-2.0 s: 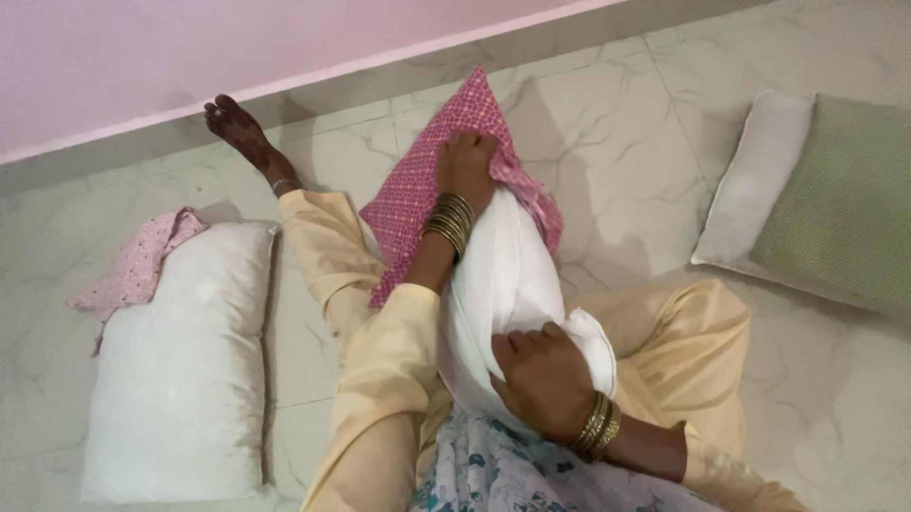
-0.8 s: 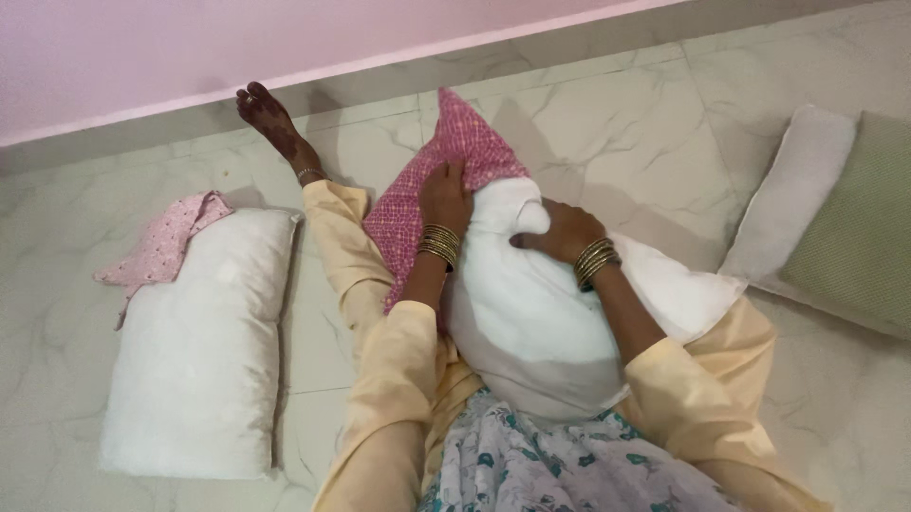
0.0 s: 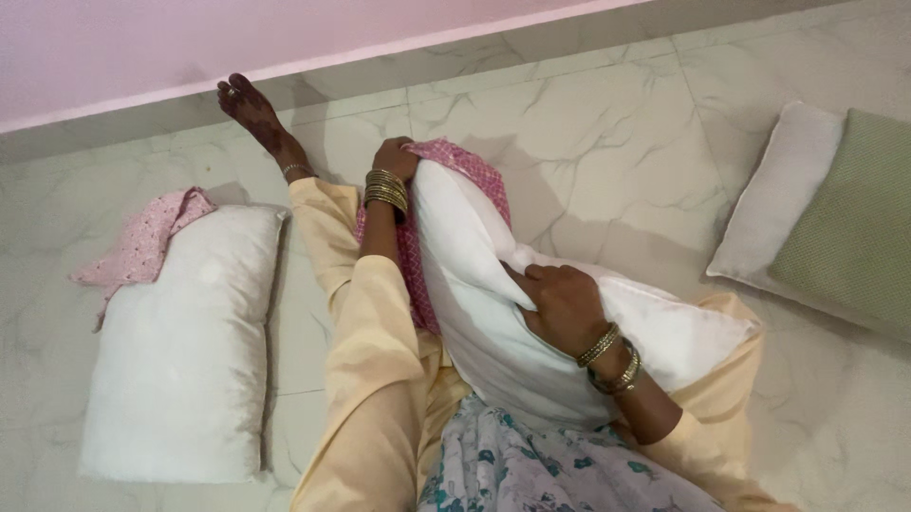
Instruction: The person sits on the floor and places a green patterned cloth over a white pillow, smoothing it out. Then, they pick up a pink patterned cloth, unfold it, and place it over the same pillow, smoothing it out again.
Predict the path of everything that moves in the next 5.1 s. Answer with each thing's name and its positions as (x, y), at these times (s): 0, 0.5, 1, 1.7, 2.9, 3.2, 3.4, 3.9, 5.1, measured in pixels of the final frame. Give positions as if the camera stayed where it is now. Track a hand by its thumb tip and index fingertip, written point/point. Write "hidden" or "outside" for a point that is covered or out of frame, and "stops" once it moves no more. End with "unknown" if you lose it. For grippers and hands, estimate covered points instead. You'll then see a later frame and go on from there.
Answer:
white pillow: (534, 313) (532, 305) (563, 269) (567, 249) (592, 207) (591, 207) (587, 207) (536, 219) (538, 219)
magenta patterned pillowcase: (441, 162) (414, 172) (399, 211) (395, 208) (384, 199) stops
left hand: (413, 150)/(415, 145) (394, 169)/(393, 172) (450, 216)/(419, 192) (413, 258)/(390, 241) (516, 236)/(485, 206) (486, 246)/(435, 229) (478, 251)/(430, 234) (438, 231)/(404, 213) (483, 227)/(455, 203)
right hand: (522, 310)/(500, 262) (536, 297)/(515, 256) (500, 283)/(512, 237) (535, 316)/(520, 285) (551, 257)/(569, 218) (635, 203)/(675, 172) (654, 207)/(712, 184) (566, 226)/(604, 196) (562, 225)/(599, 201)

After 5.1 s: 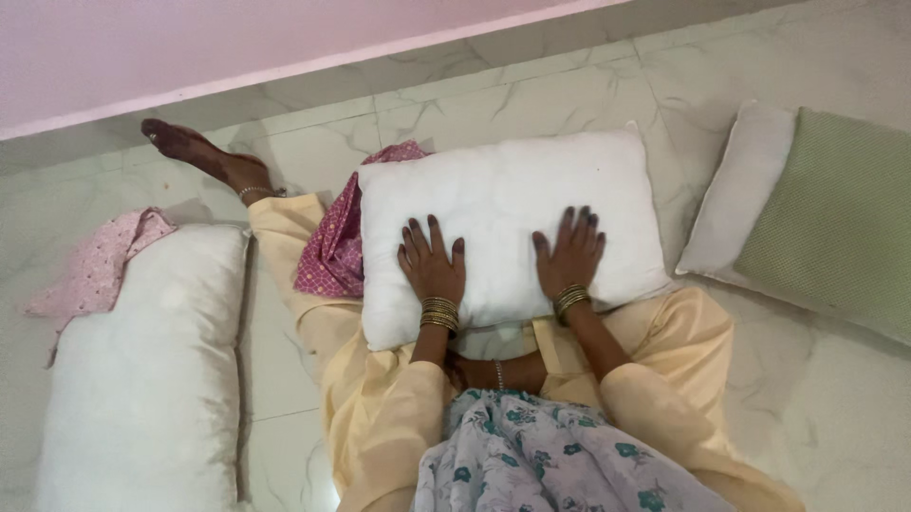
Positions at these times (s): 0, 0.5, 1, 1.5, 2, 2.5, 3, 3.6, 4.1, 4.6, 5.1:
left hand: (458, 239)/(428, 216) (459, 244)/(430, 219) (459, 245)/(430, 220) (460, 249)/(433, 224) (460, 248)/(432, 223) (459, 259)/(430, 233) (412, 248)/(371, 236) (395, 245)/(377, 224) (383, 242)/(369, 234) (484, 251)/(457, 221) (476, 250)/(450, 223)
right hand: (537, 234)/(573, 208) (525, 237)/(550, 201) (578, 216)/(615, 197) (502, 196)/(525, 160) (600, 212)/(636, 197) (475, 264)/(492, 224) (563, 211)/(607, 178) (634, 214)/(639, 210) (647, 216)/(641, 210) (497, 252)/(509, 217) (584, 225)/(614, 199)

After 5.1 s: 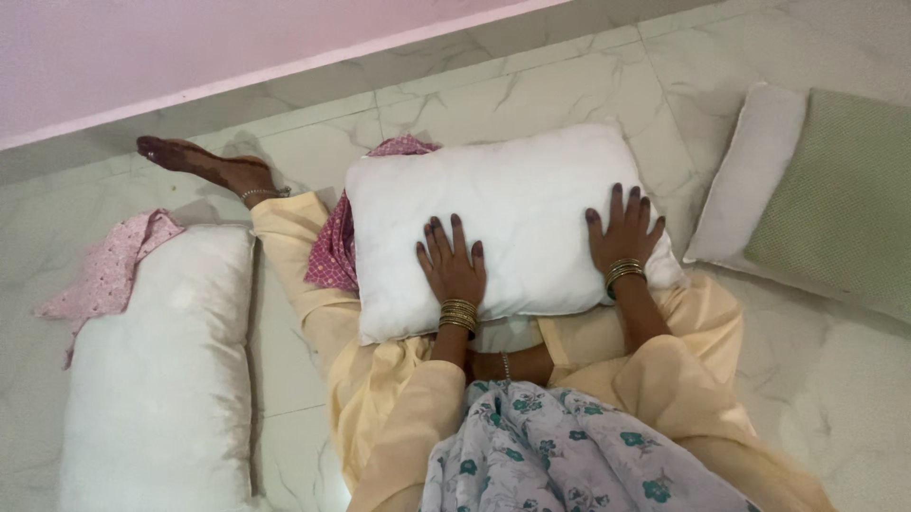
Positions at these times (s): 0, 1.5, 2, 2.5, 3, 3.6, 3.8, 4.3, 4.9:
left hand: (478, 242)/(451, 215) (486, 249)/(454, 222) (489, 247)/(459, 219) (471, 247)/(454, 245) (442, 248)/(439, 261) (401, 275)/(405, 290) (401, 270)/(405, 285) (460, 229)/(429, 200) (463, 236)/(439, 208)
right hand: (587, 212)/(616, 185) (516, 185)/(538, 150) (585, 191)/(603, 166) (533, 233)/(541, 240) (532, 233)/(539, 239) (460, 271)/(474, 279) (461, 268)/(474, 276) (519, 211)/(538, 176) (523, 212)/(547, 176)

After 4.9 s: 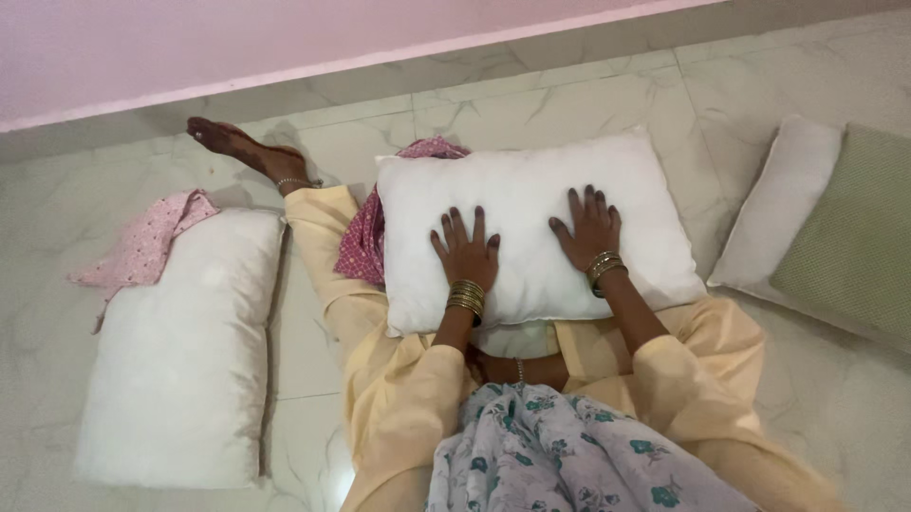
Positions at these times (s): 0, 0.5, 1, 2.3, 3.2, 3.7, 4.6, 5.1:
left hand: (495, 237)/(475, 208) (496, 242)/(476, 211) (495, 244)/(476, 214) (503, 258)/(484, 226) (509, 248)/(481, 219) (485, 251)/(452, 223) (470, 238)/(440, 210) (425, 248)/(384, 232)
right hand: (556, 218)/(582, 187) (588, 209)/(631, 184) (552, 236)/(569, 225) (545, 183)/(569, 152) (518, 260)/(527, 226) (604, 236)/(630, 211) (537, 227)/(560, 193) (611, 209)/(670, 196)

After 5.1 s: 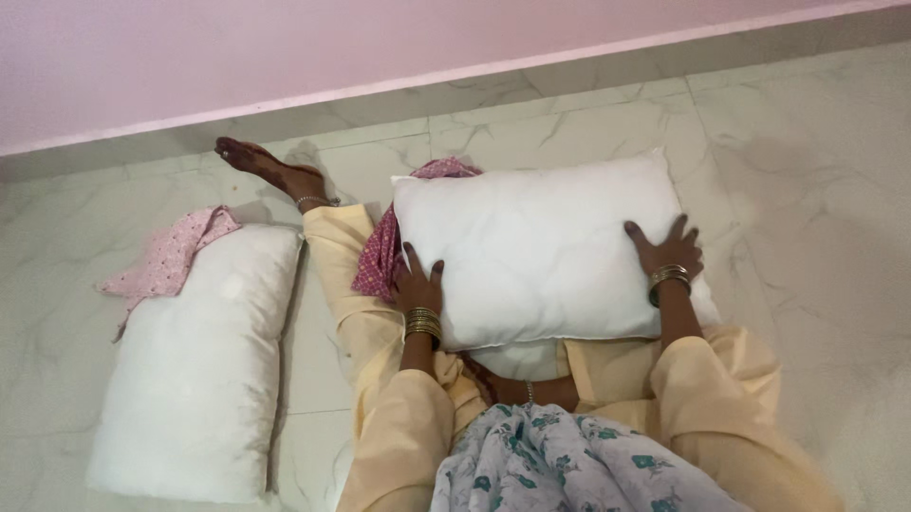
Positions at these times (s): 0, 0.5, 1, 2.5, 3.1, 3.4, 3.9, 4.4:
white pillow: (549, 253) (546, 237) (550, 275) (555, 247) stops
magenta patterned pillowcase: (379, 253) (379, 253) (379, 253) (379, 253) (379, 253) (379, 253) (379, 253) (397, 212)
left hand: (441, 261)/(402, 245) (415, 250)/(412, 239) (413, 242)/(416, 243) (551, 273)/(526, 236) (551, 272)/(525, 238) (547, 271)/(522, 237) (497, 254)/(469, 228) (394, 250)/(372, 256)
right hand: (627, 229)/(686, 218) (689, 238)/(690, 229) (706, 236)/(693, 234) (536, 249)/(548, 214) (627, 226)/(662, 212) (588, 259)/(620, 236) (567, 264)/(592, 235) (569, 266)/(596, 237)

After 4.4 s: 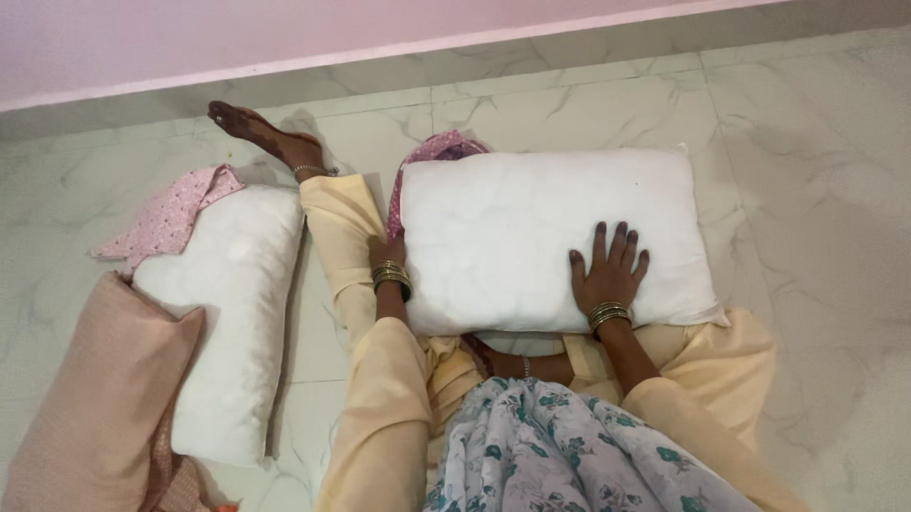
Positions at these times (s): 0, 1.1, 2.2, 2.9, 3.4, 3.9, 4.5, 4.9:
magenta patterned pillowcase: (400, 192) (560, 230) (571, 239) (627, 264) (586, 265) (571, 246) (552, 255) (573, 237)
left hand: (395, 231)/(372, 236) (569, 310)/(572, 284) (529, 264)/(509, 224) (496, 241)/(496, 229) (588, 281)/(567, 221) (516, 200)/(516, 183) (394, 210)/(404, 185) (433, 206)/(425, 176)
right hand: (575, 252)/(604, 223) (579, 273)/(595, 249) (650, 293)/(641, 277) (764, 269)/(754, 279) (647, 251)/(636, 247) (574, 317)/(583, 267) (709, 261)/(706, 249) (714, 215)/(733, 195)

